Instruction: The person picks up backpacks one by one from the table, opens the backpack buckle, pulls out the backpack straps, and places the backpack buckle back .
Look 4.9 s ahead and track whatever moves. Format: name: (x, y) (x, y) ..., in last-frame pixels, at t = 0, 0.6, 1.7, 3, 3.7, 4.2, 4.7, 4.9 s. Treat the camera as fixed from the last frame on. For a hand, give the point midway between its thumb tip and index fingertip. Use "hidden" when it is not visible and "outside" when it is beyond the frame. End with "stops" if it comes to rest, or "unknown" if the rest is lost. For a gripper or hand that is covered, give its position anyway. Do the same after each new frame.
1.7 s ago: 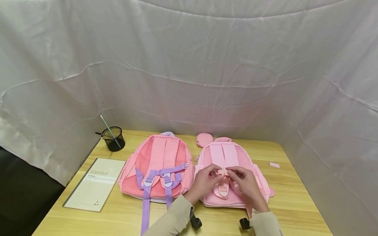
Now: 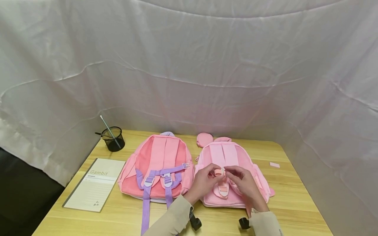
peach backpack chest strap with buckle: (221, 172) (222, 173) (220, 172) (219, 171) (219, 171) (218, 169) (214, 170) (211, 171)
left hand: (224, 173) (225, 174) (218, 167) (218, 168) (217, 168) (217, 165) (208, 166) (204, 166)
right hand: (226, 171) (227, 174) (227, 175) (222, 169) (223, 170) (223, 171) (222, 175) (222, 177)

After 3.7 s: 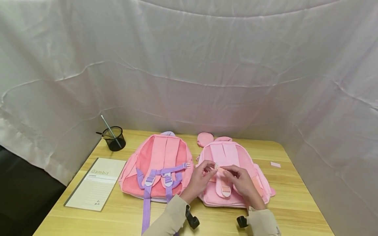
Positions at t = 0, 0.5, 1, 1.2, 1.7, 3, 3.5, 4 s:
peach backpack chest strap with buckle: (219, 170) (218, 169) (215, 170) (212, 170) (208, 172) (205, 174) stops
left hand: (218, 167) (217, 164) (209, 166) (204, 166) (199, 168) (194, 171) (194, 172) (191, 161)
right hand: (223, 170) (223, 171) (223, 175) (222, 177) (221, 179) (220, 179) (220, 180) (229, 169)

